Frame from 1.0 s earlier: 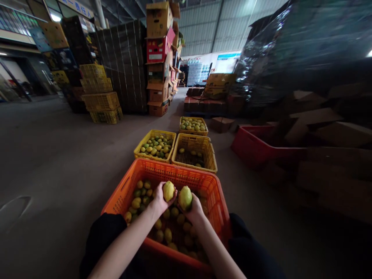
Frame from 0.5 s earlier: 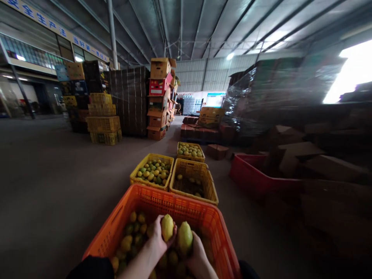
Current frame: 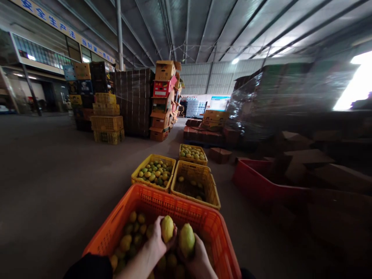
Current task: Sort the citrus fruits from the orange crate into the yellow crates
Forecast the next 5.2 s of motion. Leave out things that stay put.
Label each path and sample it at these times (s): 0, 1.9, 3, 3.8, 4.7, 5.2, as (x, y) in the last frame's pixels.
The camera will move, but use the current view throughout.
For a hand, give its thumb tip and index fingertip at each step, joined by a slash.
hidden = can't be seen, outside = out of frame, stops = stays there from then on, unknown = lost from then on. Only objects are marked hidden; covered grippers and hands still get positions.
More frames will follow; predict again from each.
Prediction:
green lemon: (187, 240) (165, 259) hidden hidden (168, 241) (165, 250)
left hand: (164, 214)/(165, 218) (139, 244)/(138, 238) unknown
right hand: (187, 227)/(184, 231) (173, 227)/(169, 229) (182, 223)/(178, 224) (172, 257)/(174, 256) (171, 251)/(169, 228) (169, 260)/(165, 240)

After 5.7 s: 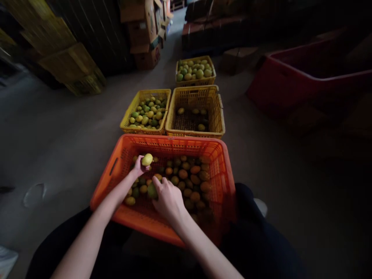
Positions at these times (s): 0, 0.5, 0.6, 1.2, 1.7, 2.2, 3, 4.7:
green lemon: (153, 191) (160, 188) (161, 189) (174, 172) (169, 178) (159, 178) hidden (153, 172)
pale yellow-green lemon: (147, 160) (132, 171) (135, 176) (149, 172) (146, 178) (146, 183) (157, 188) (176, 173)
left hand: (143, 153)/(152, 156) (126, 164)/(138, 162) (133, 174)/(139, 165) (152, 180)/(150, 164) (141, 168)/(152, 166) (141, 168)/(149, 169) (153, 173)/(159, 172) (141, 171)/(146, 163)
right hand: (159, 197)/(153, 181) (153, 198)/(160, 177) (154, 198)/(165, 177) (168, 184)/(179, 159) (167, 187)/(174, 165) (159, 186)/(156, 168) (149, 197)/(154, 177) (183, 176)/(179, 163)

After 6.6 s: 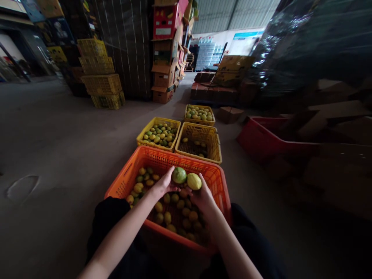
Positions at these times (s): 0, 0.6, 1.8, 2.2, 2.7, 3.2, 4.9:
green lemon: (179, 175) (172, 175) (157, 182) (158, 180) (165, 178) (174, 172) (130, 199)
pale yellow-green lemon: (194, 181) (187, 179) (177, 182) (176, 182) (180, 179) hidden hidden
left hand: (173, 167)/(184, 177) (169, 164)/(176, 165) (155, 175)/(160, 173) (157, 174)/(162, 172) (163, 169)/(166, 169) (171, 163)/(176, 165) (130, 192)/(135, 194)
right hand: (197, 172)/(191, 177) (183, 183)/(188, 171) (173, 191)/(177, 177) (173, 191)/(176, 177) (180, 185)/(183, 178) unknown

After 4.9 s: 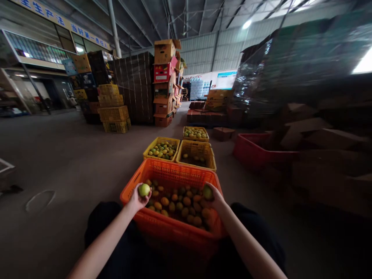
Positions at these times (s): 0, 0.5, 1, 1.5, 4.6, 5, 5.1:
green lemon: (144, 190) (131, 200) (130, 213) (134, 275) (167, 200) stops
pale yellow-green lemon: hidden (200, 192) (213, 205) (212, 217) (183, 212) (186, 212) (186, 212)
left hand: (144, 184)/(147, 186) (133, 192)/(137, 193) (131, 206)/(135, 207) (142, 253)/(143, 264) (164, 194)/(169, 196) stops

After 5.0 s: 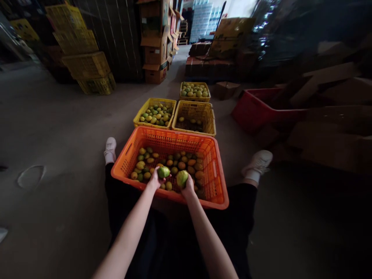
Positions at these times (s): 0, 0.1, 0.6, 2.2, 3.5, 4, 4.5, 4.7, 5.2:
green lemon: (163, 172) (165, 173) (162, 170) (163, 133) hidden hidden hidden hidden hidden
pale yellow-green lemon: (182, 179) (183, 179) (182, 176) (178, 176) (188, 121) stops
dull yellow lemon: hidden hidden hidden hidden hidden hidden hidden (183, 161) (178, 179)
left hand: (160, 166)/(165, 168) (159, 165)/(166, 168) (157, 165)/(163, 166) (160, 129)/(163, 133) (148, 173)/(148, 174) (147, 173)/(148, 174) (147, 173)/(147, 175) (146, 173)/(147, 173) (149, 179)/(149, 179)

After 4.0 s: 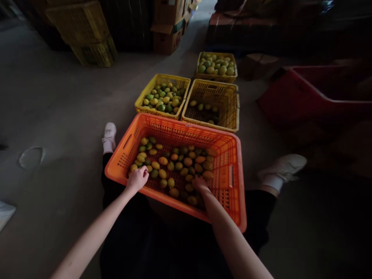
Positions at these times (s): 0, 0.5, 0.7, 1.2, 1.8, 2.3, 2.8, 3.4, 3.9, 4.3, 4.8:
dull yellow lemon: hidden hidden (190, 161) (182, 186) (183, 190) (182, 189) (190, 182) (189, 177) (190, 180) (191, 181) (187, 179)
bright yellow lemon: hidden hidden hidden hidden hidden (167, 154) (167, 159) (172, 167) (168, 169) stops
left hand: (146, 172)/(147, 172) (146, 172)/(147, 173) (146, 172)/(147, 171) (148, 177)/(149, 177) (164, 162)/(168, 160) (170, 155)/(168, 155) (162, 155)/(172, 155) (165, 163)/(174, 162) (162, 164)/(171, 166) (162, 164)/(170, 164) (164, 163)/(167, 164)
right hand: (193, 174)/(193, 174) (187, 168)/(191, 167) (185, 162)/(192, 158) (177, 188)/(183, 180) (179, 191)/(184, 182) (179, 189)/(184, 181) (195, 173)/(190, 177) (194, 169)/(190, 172) (195, 173)/(191, 175) stops

